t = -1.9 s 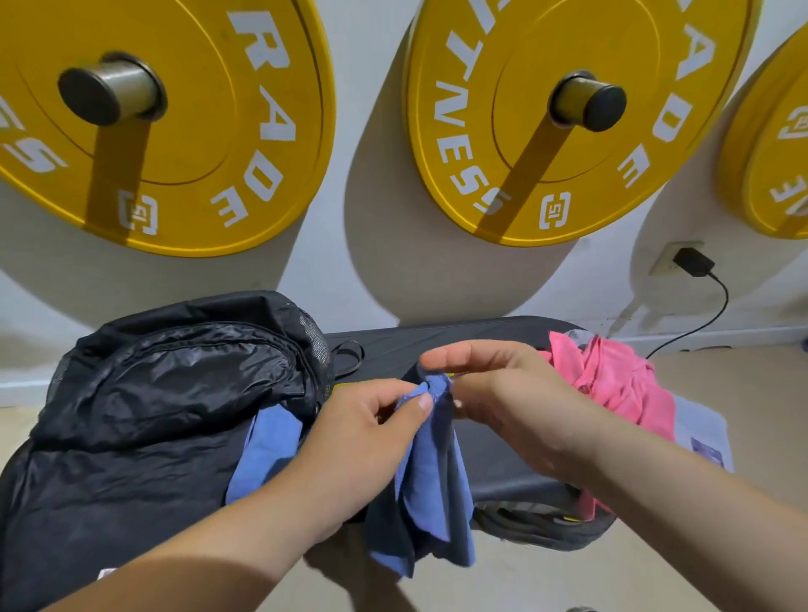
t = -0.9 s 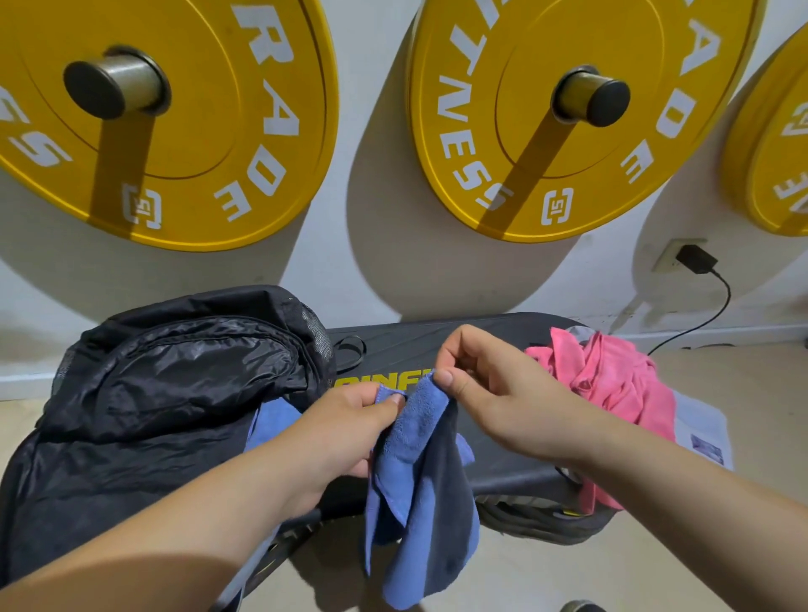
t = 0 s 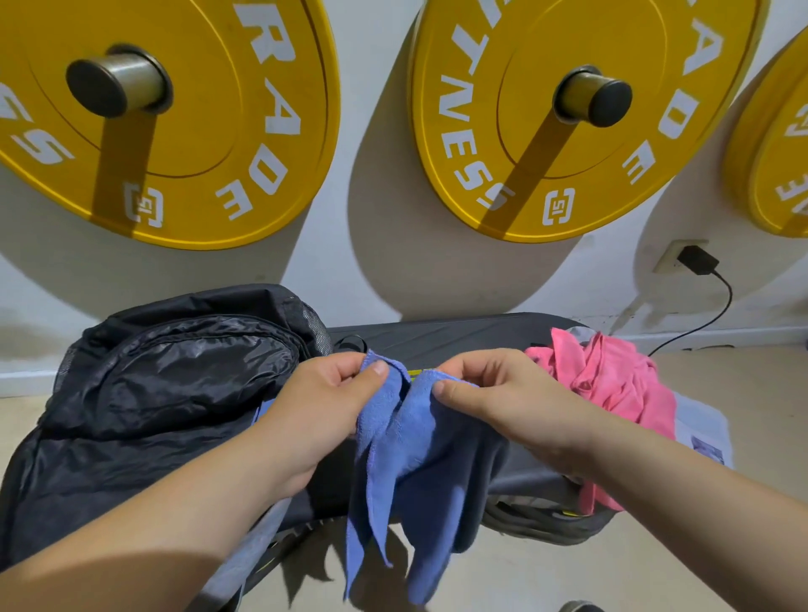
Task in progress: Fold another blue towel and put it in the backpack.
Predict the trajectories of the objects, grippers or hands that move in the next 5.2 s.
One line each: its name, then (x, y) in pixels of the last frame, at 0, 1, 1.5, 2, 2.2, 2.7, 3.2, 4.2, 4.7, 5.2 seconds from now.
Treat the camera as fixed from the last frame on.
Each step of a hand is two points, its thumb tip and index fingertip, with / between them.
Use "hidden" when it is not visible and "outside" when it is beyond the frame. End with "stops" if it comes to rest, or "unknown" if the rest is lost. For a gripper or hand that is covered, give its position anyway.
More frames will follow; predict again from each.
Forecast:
blue towel: (419, 467) (426, 476) (400, 460) (393, 436) (415, 437) (429, 444) (425, 425) (411, 401) (436, 296) (438, 413)
left hand: (386, 367)/(407, 377) (429, 383)/(447, 387) (402, 328)/(413, 352) (332, 315)/(345, 336) (325, 329)/(333, 354) (304, 342)/(315, 358) (294, 327)/(311, 339) (291, 315)/(307, 324) (298, 251)/(312, 237) (322, 423)/(334, 439)
right hand: (436, 388)/(432, 400) (426, 378)/(426, 378) (423, 442)/(427, 414) (513, 445)/(521, 444) (532, 391)/(540, 393) (564, 346)/(562, 355) (548, 331)/(541, 360) (577, 302)/(567, 322) (588, 234)/(576, 240) (561, 419)/(571, 431)

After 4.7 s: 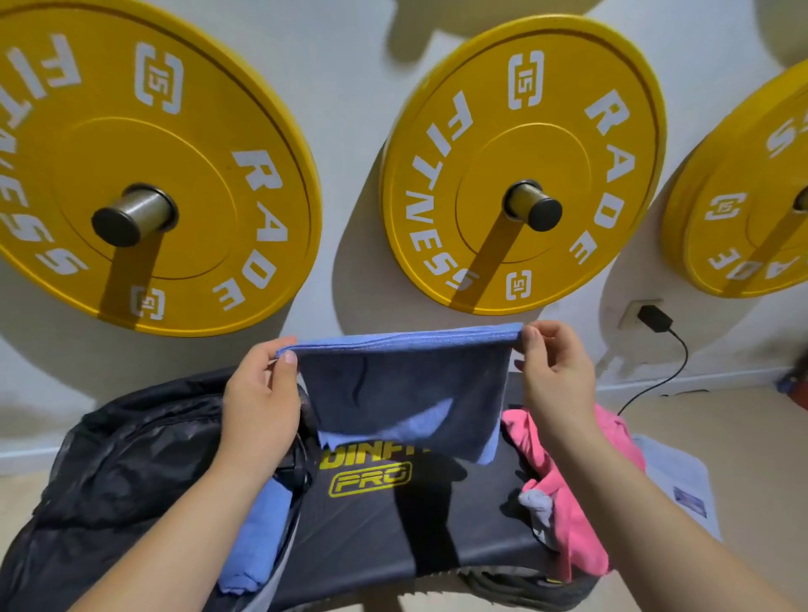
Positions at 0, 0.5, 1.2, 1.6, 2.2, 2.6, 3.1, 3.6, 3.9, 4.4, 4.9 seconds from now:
blue towel: (404, 389) (413, 492) (414, 536) (410, 524) (410, 527) (423, 508) (428, 476) (419, 474) (405, 490) (402, 484) (402, 480)
left hand: (283, 355)/(296, 340) (306, 507)/(318, 521) (305, 504)/(311, 515) (309, 486)/(326, 484) (332, 499)/(349, 486) (353, 464)/(358, 452) (392, 386)/(398, 362) (424, 519)/(404, 482) (362, 540)/(358, 524) (382, 597)/(386, 586) (370, 547)/(380, 541)
right hand: (531, 329)/(521, 335) (524, 492)/(534, 504) (515, 481)/(525, 497) (483, 459)/(493, 468) (462, 479)/(469, 469) (486, 482)/(479, 465) (474, 479)/(479, 484) (488, 499)/(480, 498) (446, 534)/(457, 522) (436, 592)/(437, 558) (431, 539)/(431, 542)

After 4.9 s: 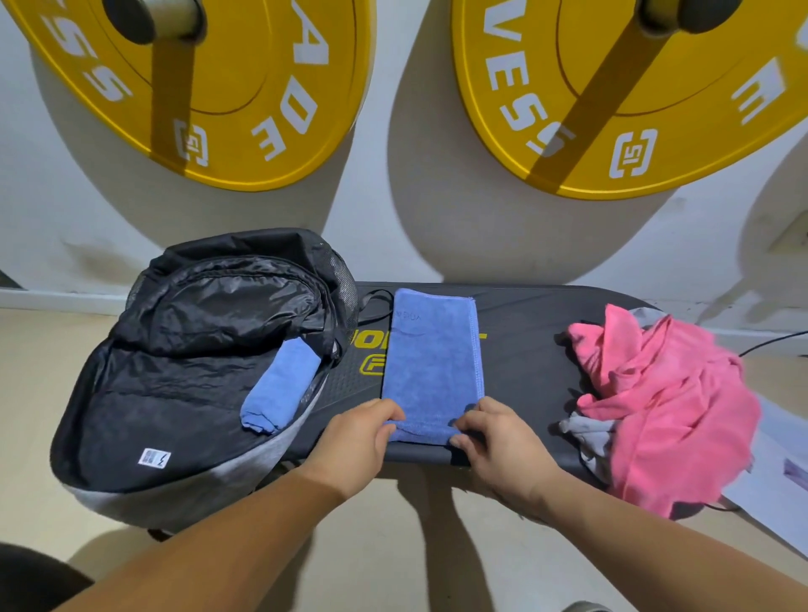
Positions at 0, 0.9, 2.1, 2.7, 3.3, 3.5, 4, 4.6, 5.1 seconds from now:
blue towel: (433, 368) (433, 365) (426, 378) (427, 380) (426, 375) (426, 376) (425, 367) (426, 359) (419, 393)
left hand: (388, 424)/(400, 421) (403, 431)/(405, 429) (391, 426)/(401, 394) (384, 421)/(381, 423) (380, 462)/(393, 441) (393, 425)/(398, 418) (393, 397)/(385, 395) (372, 411)/(396, 396) (381, 425)/(390, 409)
right hand: (456, 433)/(455, 436) (470, 439)/(468, 440) (461, 425)/(463, 428) (457, 427)/(464, 431) (468, 433)/(469, 435) (459, 452)/(466, 432) (462, 402)/(460, 411) (457, 422)/(470, 399) (454, 420)/(454, 411)

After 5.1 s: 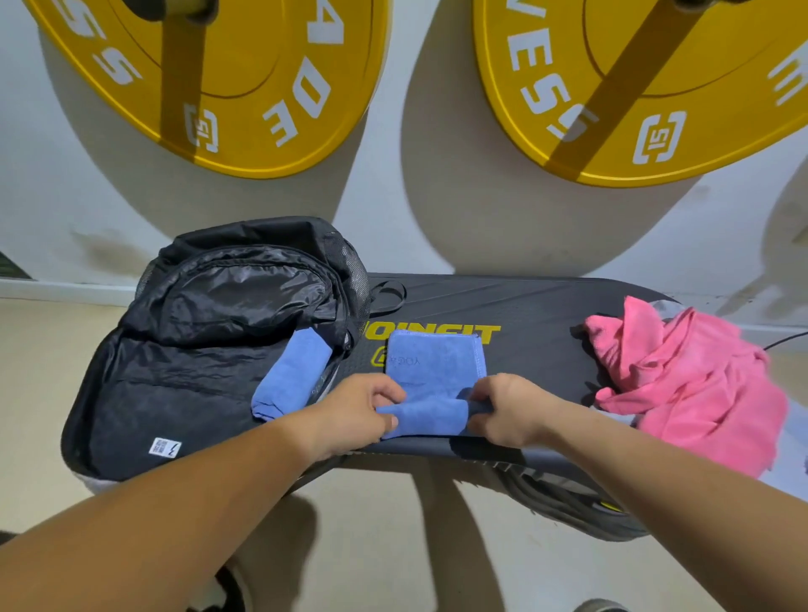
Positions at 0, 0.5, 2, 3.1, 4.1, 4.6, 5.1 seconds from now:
blue towel: (433, 385) (431, 379) (433, 370) (424, 378) (231, 386) (248, 357) (256, 365)
left hand: (394, 417)/(403, 402) (396, 434)/(398, 415) (396, 367)/(402, 356) (408, 382)/(425, 355) (207, 418)/(197, 432) (231, 364)/(245, 353) (241, 369)/(246, 351)
right hand: (469, 413)/(469, 404) (470, 402)/(470, 394) (460, 360)/(467, 348) (451, 414)/(429, 353) (302, 325)/(301, 306) (284, 286)/(294, 287) (289, 312)/(287, 299)

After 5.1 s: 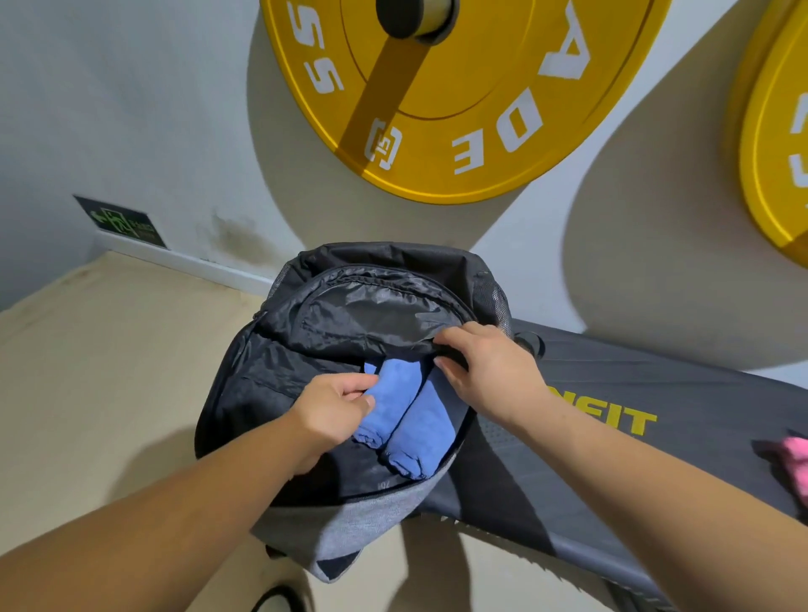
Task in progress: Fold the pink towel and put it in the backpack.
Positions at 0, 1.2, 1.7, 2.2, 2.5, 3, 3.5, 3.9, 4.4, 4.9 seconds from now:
pink towel: (797, 462) outside outside outside outside outside outside (767, 607) outside outside
left hand: (373, 401)/(376, 381) (718, 524)/(724, 531) (677, 510)/(675, 514) (701, 464)/(693, 396) (766, 409)/(750, 312) (679, 375)/(700, 410) (763, 556)/(719, 433) (668, 361)/(691, 391) (707, 471)/(745, 488) (703, 419)/(711, 439)
right hand: (439, 355)/(435, 338) outside outside outside outside outside (798, 448)/(782, 459) (775, 486)/outside (753, 482)/(749, 507) (771, 492)/outside

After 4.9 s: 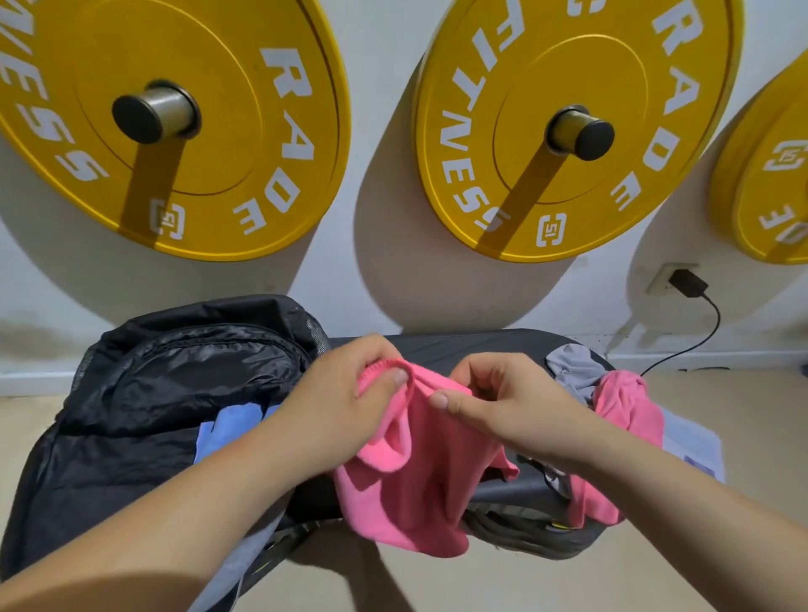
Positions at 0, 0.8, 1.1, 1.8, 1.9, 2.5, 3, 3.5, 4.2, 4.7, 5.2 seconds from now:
pink towel: (417, 461) (433, 473) (412, 443) (407, 426) (403, 423) (417, 459) (449, 450) (431, 454) (414, 458) (419, 434) (424, 417)
left hand: (396, 372)/(398, 381) (419, 388)/(434, 383) (369, 349)/(373, 349) (340, 318)/(342, 324) (316, 326)/(321, 330) (355, 330)/(364, 347) (432, 341)/(448, 345) (431, 354)/(445, 363) (422, 353)/(434, 360) (355, 319)/(361, 321) (327, 338)/(328, 340)
right hand: (431, 398)/(459, 407) (429, 374)/(438, 385) (460, 383)/(469, 395) (457, 394)/(470, 405) (466, 385)/(465, 390) (473, 318)/(486, 367) (443, 342)/(439, 360) (442, 354)/(438, 364) (416, 410)/(414, 388) (460, 447)/(500, 424) (533, 375)/(534, 381)

